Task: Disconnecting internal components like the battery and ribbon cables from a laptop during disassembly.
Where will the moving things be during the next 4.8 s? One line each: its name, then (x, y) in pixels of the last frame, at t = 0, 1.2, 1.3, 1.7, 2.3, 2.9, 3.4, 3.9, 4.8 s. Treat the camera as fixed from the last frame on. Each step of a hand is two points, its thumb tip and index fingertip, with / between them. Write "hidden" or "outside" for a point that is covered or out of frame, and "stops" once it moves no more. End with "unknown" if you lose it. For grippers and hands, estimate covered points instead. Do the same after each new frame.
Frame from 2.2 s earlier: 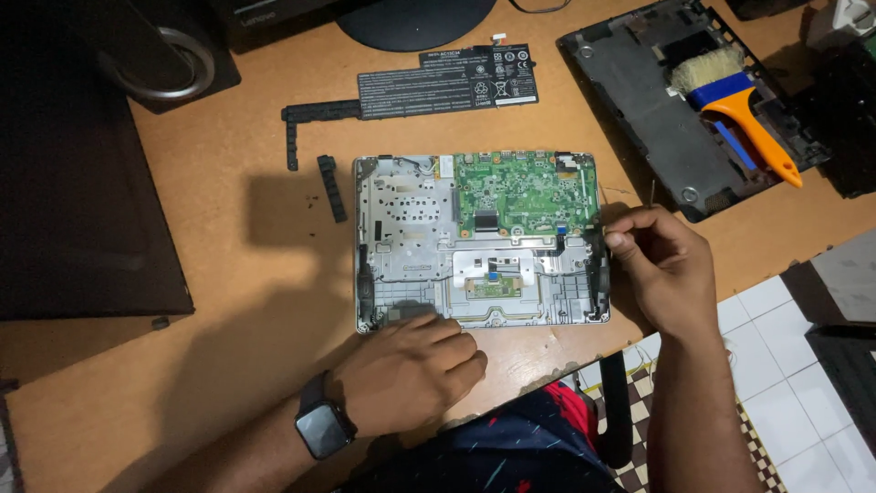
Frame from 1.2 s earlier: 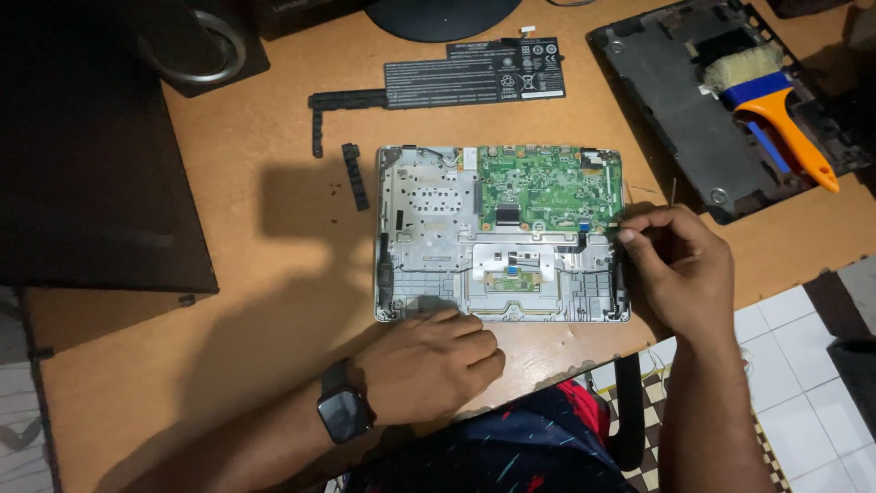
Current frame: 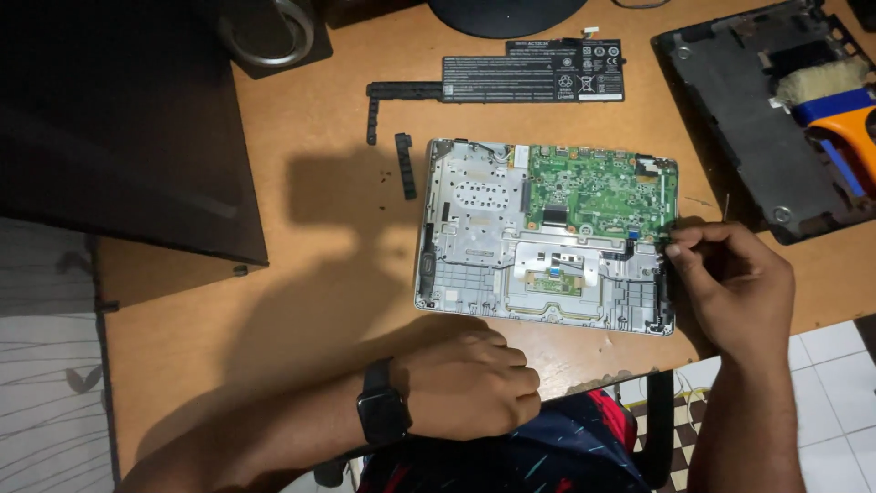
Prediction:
red-handled screwdriver: (725, 210) (763, 242) (760, 243) (750, 251) (735, 261) (735, 269) (716, 269) (743, 267) (725, 288)
left hand: (523, 394)/(504, 401) (484, 274)/(512, 263) (487, 273)/(497, 268) (488, 280)/(496, 275) (523, 291)/(515, 289) (532, 297)/(522, 291) (532, 299)/(519, 295) (484, 279)/(514, 261) (457, 281)/(468, 246)
right hand: (673, 246)/(681, 242) (724, 259)/(707, 255) (702, 272)/(678, 258) (667, 324)/(619, 299) (682, 297)/(688, 272) (684, 298)/(683, 270) (696, 303)/(666, 272) (698, 297)/(674, 274) (658, 332)/(682, 295)

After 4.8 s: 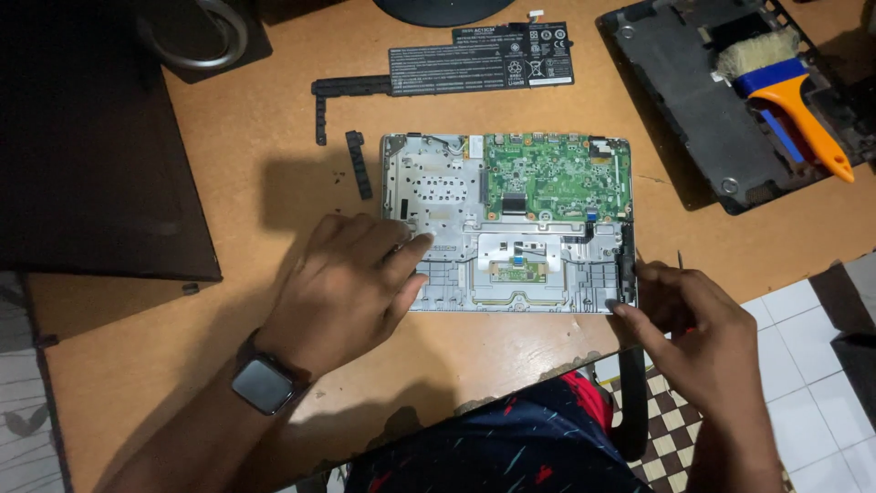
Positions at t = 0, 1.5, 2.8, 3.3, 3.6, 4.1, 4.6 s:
red-handled screwdriver: (680, 262) hidden (597, 230) (519, 212) (520, 217) (521, 207) (491, 214)
left hand: (417, 278)/(424, 242) (547, 251)/(561, 248) (523, 337)/(544, 308) (527, 343)/(547, 315) (515, 348)/(543, 314) (518, 347)/(534, 323) (518, 347)/(530, 329)
right hand: (621, 310)/(641, 273) (620, 246)/(597, 220) (572, 263)/(565, 250) (513, 249)/(510, 243) (510, 253)/(515, 243) (520, 262)/(522, 254) (501, 266)/(499, 263)

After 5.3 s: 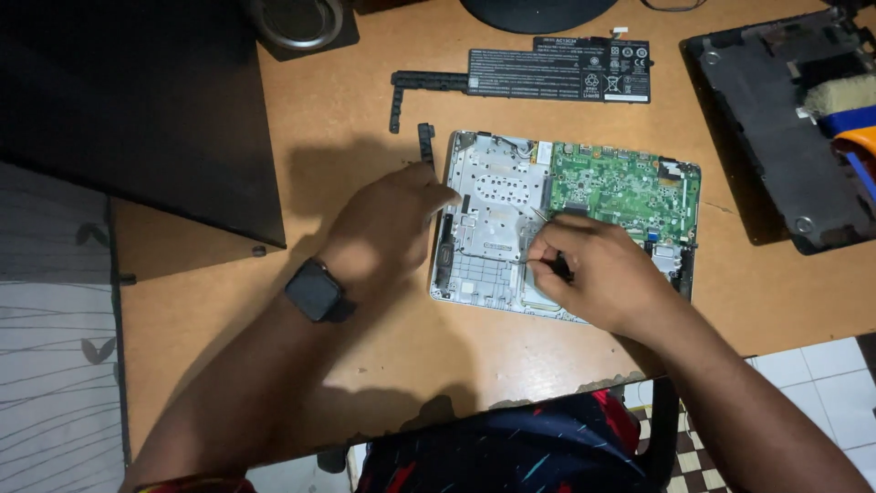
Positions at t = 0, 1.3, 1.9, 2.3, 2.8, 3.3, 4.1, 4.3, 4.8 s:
black laptop speaker module: (445, 256) (447, 262) (452, 265) (456, 266) (450, 261) (464, 254) (672, 211) (725, 201) (672, 207)
red-handled screwdriver: (538, 215) (548, 213) (554, 213) (565, 216) (564, 219) (563, 219) (652, 219) (675, 219) (736, 219)
left hand: (422, 206)/(445, 214) (461, 217)/(463, 220) (469, 219)/(473, 219) (471, 224)/(479, 219) (467, 217)/(476, 210) (472, 206)/(485, 190) (687, 137)/(691, 125) (750, 124)/(752, 111) (696, 139)/(699, 129)
right hand: (540, 266)/(539, 264) (536, 265)/(542, 265) (542, 263)/(546, 262) (548, 265)/(555, 262) (549, 267)/(550, 264) (556, 275)/(551, 267) (624, 281)/(617, 231) (626, 252)/(621, 246) (694, 259)/(686, 255)

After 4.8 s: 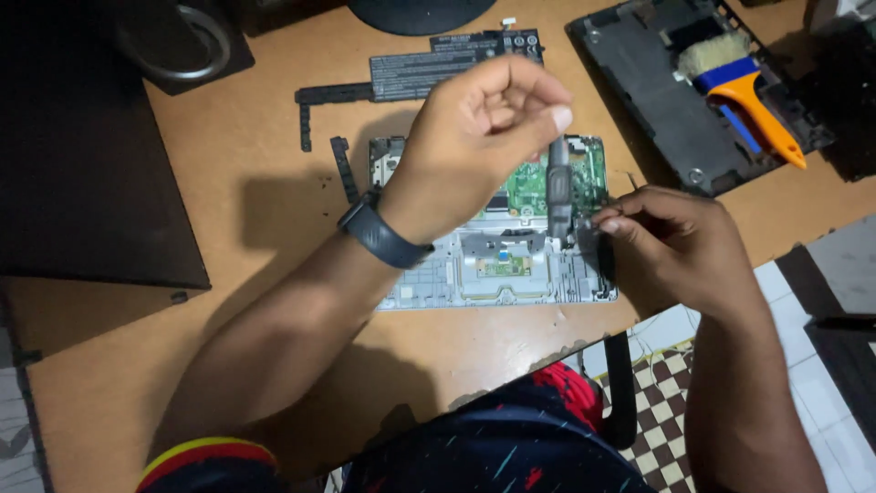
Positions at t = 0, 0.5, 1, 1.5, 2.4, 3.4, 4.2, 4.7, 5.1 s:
black laptop speaker module: (558, 185) (538, 185) (551, 201) (558, 229) (549, 227) (523, 194) (485, 199) (479, 217) (493, 248)
black laptop speaker module: (606, 260) (606, 260) (606, 260) (606, 260) (602, 250) (623, 265) (655, 279) (731, 293) (718, 283)
red-handled screwdriver: (632, 183) (654, 196) (674, 208) (694, 220) (650, 200) (662, 193) (743, 197) (802, 199) (808, 193)
left hand: (567, 118)/(566, 108) (544, 121)/(546, 112) (557, 142)/(558, 127) (574, 168)/(577, 157) (558, 135)/(559, 116) (530, 107)/(532, 89) (502, 124)/(504, 108) (511, 135)/(512, 117) (521, 158)/(520, 142)
right hand: (605, 227)/(598, 224) (578, 217)/(572, 213) (636, 203)/(631, 207) (668, 261)/(663, 260) (634, 232)/(609, 207) (638, 217)/(641, 225) (675, 222)/(675, 220) (782, 236)/(781, 230) (769, 233)/(775, 224)

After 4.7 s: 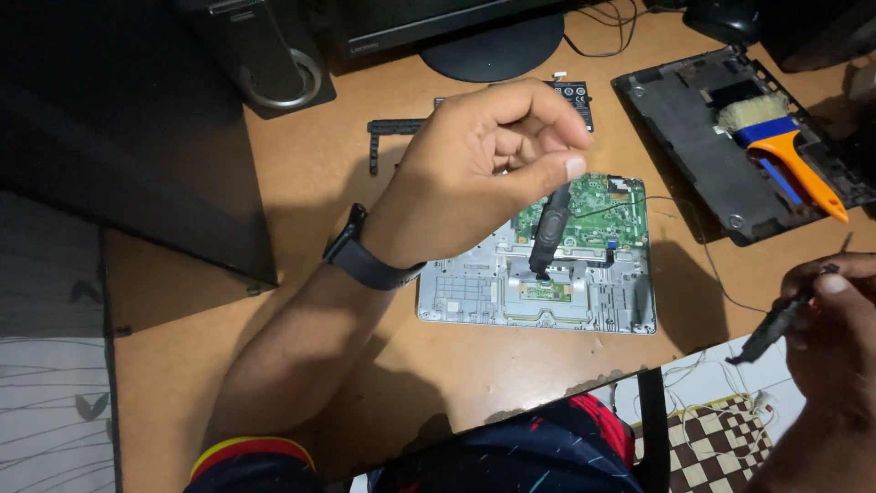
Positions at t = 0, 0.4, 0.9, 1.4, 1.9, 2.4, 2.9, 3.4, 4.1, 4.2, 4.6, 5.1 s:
black laptop speaker module: (552, 226) (565, 248) (578, 269) (585, 274) (574, 271) (566, 340) (601, 213) (684, 120) (671, 140) stops
black laptop speaker module: (772, 326) (756, 317) (737, 301) (727, 302) (736, 312) (681, 345) (745, 285) (759, 225) (727, 200) stops
red-handled screwdriver: (843, 246) (848, 241) (822, 235) (803, 235) (790, 237) (825, 246) (862, 256) hidden hidden hidden (727, 288) (711, 272)
left hand: (582, 162)/(583, 147) (592, 179)/(593, 166) (603, 190)/(595, 178) (611, 187)/(600, 176) (606, 208)/(613, 186) (626, 294)/(663, 257) (594, 166)/(612, 137) (652, 94)/(661, 95) (616, 119)/(643, 109) (590, 129)/(612, 116) (465, 219)/(479, 196) (464, 235)/(469, 209)
right hand: (823, 281)/(822, 275) (811, 278)/(816, 269) (787, 257)/(785, 257) (775, 259)/(773, 261) (774, 264)/(766, 266) (757, 288)/(757, 274) (823, 266)/(823, 270) (845, 213)/(851, 220) (831, 220)/(854, 201) (840, 246)/(861, 216) (724, 289)/(719, 265) (698, 267)/(711, 262)

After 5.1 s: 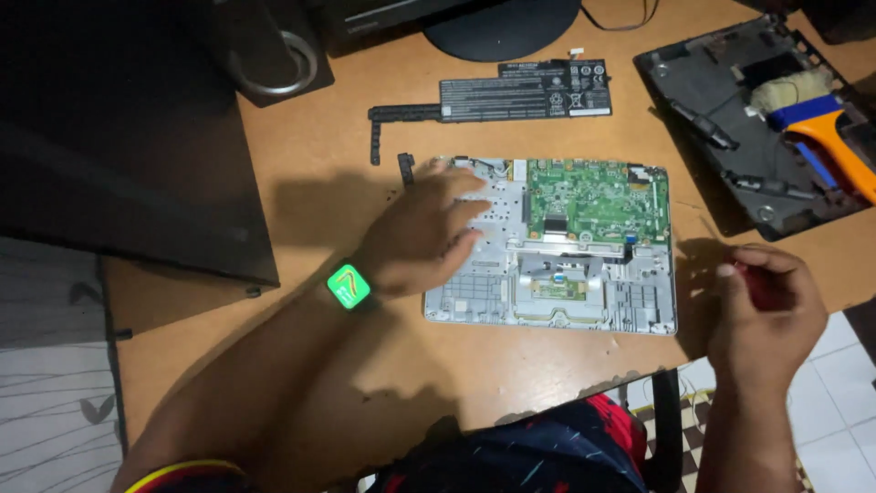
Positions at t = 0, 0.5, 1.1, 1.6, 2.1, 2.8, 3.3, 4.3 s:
red-handled screwdriver: (742, 270) (750, 277) (756, 277) (727, 278) (614, 149) (615, 166) (599, 183) (570, 187)
left hand: (476, 233)/(482, 206) (529, 350)/(549, 293) (549, 408)/(563, 304) (558, 406)/(559, 299) (548, 402)/(558, 304) (531, 373)/(547, 297) (536, 363)/(559, 288) (547, 335)/(560, 283)
right hand: (727, 264)/(742, 259) (759, 270)/(758, 279) (741, 288)/(750, 279) (743, 271)/(722, 277) (605, 181)/(600, 142) (602, 180)/(604, 148) (588, 198)/(580, 178) (553, 203)/(552, 187)

